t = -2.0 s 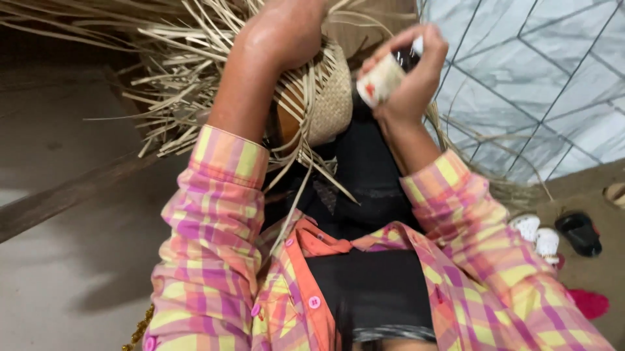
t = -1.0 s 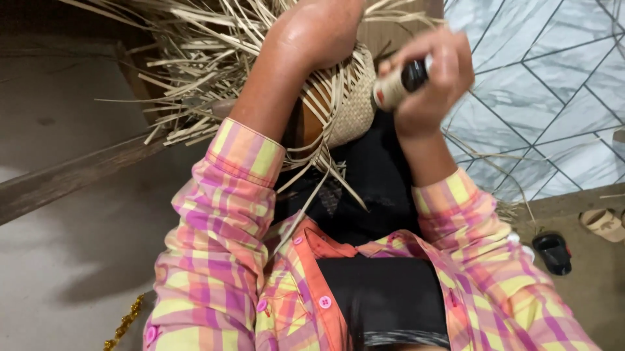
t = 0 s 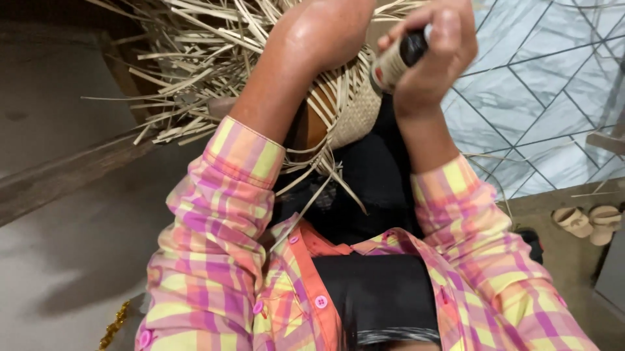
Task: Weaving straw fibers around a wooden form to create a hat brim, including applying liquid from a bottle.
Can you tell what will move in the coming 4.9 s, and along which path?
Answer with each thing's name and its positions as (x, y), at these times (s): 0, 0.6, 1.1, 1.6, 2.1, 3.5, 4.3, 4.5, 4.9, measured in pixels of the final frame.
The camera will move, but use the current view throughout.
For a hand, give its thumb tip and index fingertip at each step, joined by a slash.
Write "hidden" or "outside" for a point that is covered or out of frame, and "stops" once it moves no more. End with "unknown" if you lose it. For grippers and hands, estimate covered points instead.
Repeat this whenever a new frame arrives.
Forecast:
small brown glass bottle with white cap: (397, 61) (393, 88) (395, 105) (395, 99) (388, 112) (392, 113) (380, 120) (378, 89) (373, 71)
partly woven straw hat on wooden form: (337, 102) (328, 99) (325, 98) (326, 98) (327, 97) (330, 93) (324, 91) (322, 89) (314, 82)
left hand: (355, 22)/(356, 18) (332, 33)/(339, 39) (337, 22)/(342, 15) (336, 18)/(344, 9) (338, 15)/(339, 18) (334, 7)/(335, 16) (330, 2)/outside (325, 0)/(327, 9) outside/(345, 4)
right hand: (451, 16)/(417, 26) (445, 60)/(414, 59) (437, 87)/(412, 86) (441, 75)/(411, 77) (430, 94)/(397, 91) (432, 95)/(403, 93) (420, 98)/(395, 98) (365, 70)/(370, 66) (370, 33)/outside

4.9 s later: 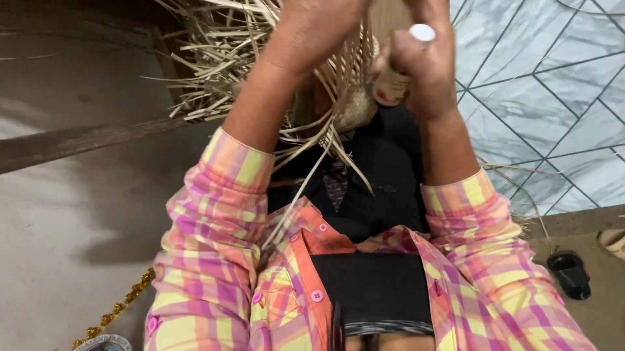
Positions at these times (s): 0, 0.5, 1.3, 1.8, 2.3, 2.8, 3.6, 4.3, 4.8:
small brown glass bottle with white cap: (396, 76) (388, 68) (372, 72) (395, 82) (419, 80) (427, 87) (418, 97) (428, 83) (414, 122)
partly woven straw hat on wooden form: (339, 86) (336, 76) (340, 83) (343, 81) (361, 77) (368, 92) (371, 97) (356, 97) (345, 92)
left hand: (372, 3)/(371, 13) (343, 117)/(331, 79) (313, 65)/(325, 61) (281, 66)/(233, 10) (370, 135)/(390, 133) (348, 69)/(374, 44) (342, 132)/(363, 100) (387, 53)/(403, 38) outside/(375, 21)
right hand: (394, 40)/outside (370, 93)/(343, 45) (344, 107)/(325, 45) (364, 70)/(352, 67) (385, 56)/(389, 31) (395, 61)/(393, 38) (386, 88)/(370, 48) (453, 52)/(481, 29) (436, 122)/(412, 106)

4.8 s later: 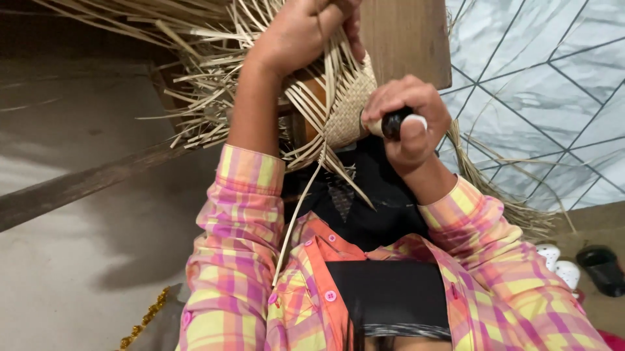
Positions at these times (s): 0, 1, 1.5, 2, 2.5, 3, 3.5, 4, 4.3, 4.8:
small brown glass bottle with white cap: (393, 124) (359, 130) (368, 127) (377, 165) (396, 149) (363, 104) (364, 90) (373, 96) (372, 128) (367, 142)
partly woven straw hat on wooden form: (332, 99) (329, 92) (332, 90) (334, 89) (337, 88) (332, 80) (322, 82) (317, 87) (300, 86) (277, 72)
left hand: (348, 4)/(352, 26) (332, 14)/(331, 27) unknown
right hand: (412, 123)/(392, 107) (379, 117)/(365, 115) (396, 109)/(377, 110) (372, 119)/(363, 103) (424, 146)/(390, 139) (391, 89)/(364, 94) (389, 72)/(361, 81) (395, 83)/(369, 91) (370, 120)/(347, 121) (357, 134)/(344, 138)

